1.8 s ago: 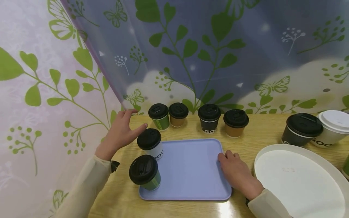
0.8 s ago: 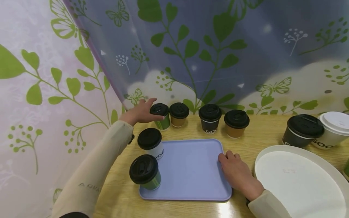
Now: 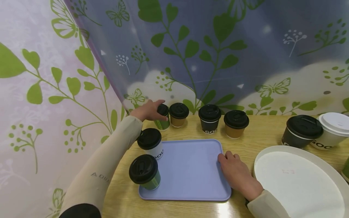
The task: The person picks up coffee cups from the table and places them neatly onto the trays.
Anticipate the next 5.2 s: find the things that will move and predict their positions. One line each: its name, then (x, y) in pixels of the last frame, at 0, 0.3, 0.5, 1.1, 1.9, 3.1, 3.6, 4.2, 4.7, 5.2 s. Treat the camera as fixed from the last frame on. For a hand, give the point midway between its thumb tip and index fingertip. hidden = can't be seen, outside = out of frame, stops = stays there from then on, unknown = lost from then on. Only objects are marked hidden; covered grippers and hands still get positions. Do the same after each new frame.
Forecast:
green coffee cup with black lid: (161, 117) (161, 117) (162, 118) (160, 121) (160, 124) (161, 117) (165, 116) (173, 122) (176, 130) (177, 134)
left hand: (167, 110) (167, 111) (166, 112) (164, 116) (163, 117) (165, 109) (170, 108) (178, 113) (181, 122) (183, 125)

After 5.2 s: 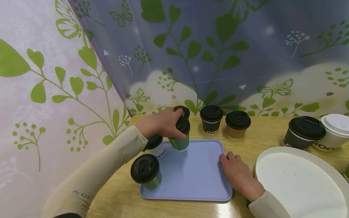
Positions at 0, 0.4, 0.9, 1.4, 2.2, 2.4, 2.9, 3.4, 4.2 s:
green coffee cup with black lid: (179, 134) (178, 136) (180, 140) (179, 142) stops
left hand: (184, 125) (184, 128) (187, 134) (186, 135) (186, 133) (186, 134) (187, 134) (185, 132) (184, 133)

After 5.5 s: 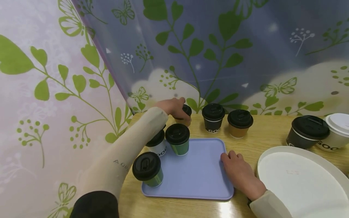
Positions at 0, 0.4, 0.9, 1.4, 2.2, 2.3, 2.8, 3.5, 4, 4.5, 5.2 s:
brown coffee cup with black lid: (183, 115) (183, 115) (183, 115) (184, 117) (184, 117) (183, 117) (185, 113) (187, 108) (189, 103) (191, 106) (189, 111)
left hand: (187, 109) (189, 109) (192, 109) (192, 111) (187, 113) (187, 113) (190, 108) (194, 104) (196, 99) (196, 103) (194, 108)

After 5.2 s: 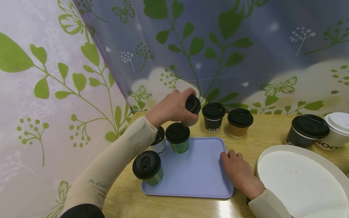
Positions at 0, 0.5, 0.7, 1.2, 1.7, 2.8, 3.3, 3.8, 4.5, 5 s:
brown coffee cup with black lid: (190, 110) (186, 115) (184, 116) (183, 116) (181, 121) (178, 131) (178, 143) (178, 150) (177, 157) (177, 162)
left hand: (194, 107) (191, 111) (190, 111) (188, 112) (187, 118) (183, 128) (184, 139) (184, 146) (184, 153) (183, 158)

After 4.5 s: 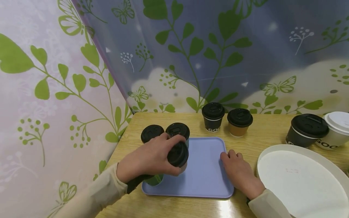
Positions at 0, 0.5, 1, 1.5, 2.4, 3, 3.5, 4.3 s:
brown coffee cup with black lid: (177, 157) (177, 162) (179, 166) (181, 168) (181, 170) (181, 171) (180, 171) (178, 169)
left hand: (184, 152) (183, 158) (185, 162) (186, 164) (187, 166) (187, 167) (185, 168) (199, 138)

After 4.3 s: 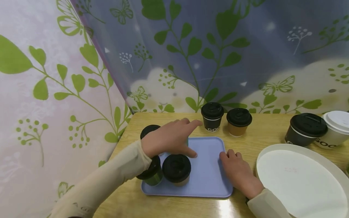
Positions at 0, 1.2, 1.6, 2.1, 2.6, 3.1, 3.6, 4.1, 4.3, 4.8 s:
black coffee cup with white lettering: (212, 116) (212, 116) (213, 117) (212, 118) (211, 121) (213, 120) (212, 121) (210, 123) (210, 126) (209, 129)
left hand: (198, 138) (218, 112) (217, 111) (216, 112) (215, 113) (217, 113) (217, 114) (215, 119) (215, 122) (214, 125)

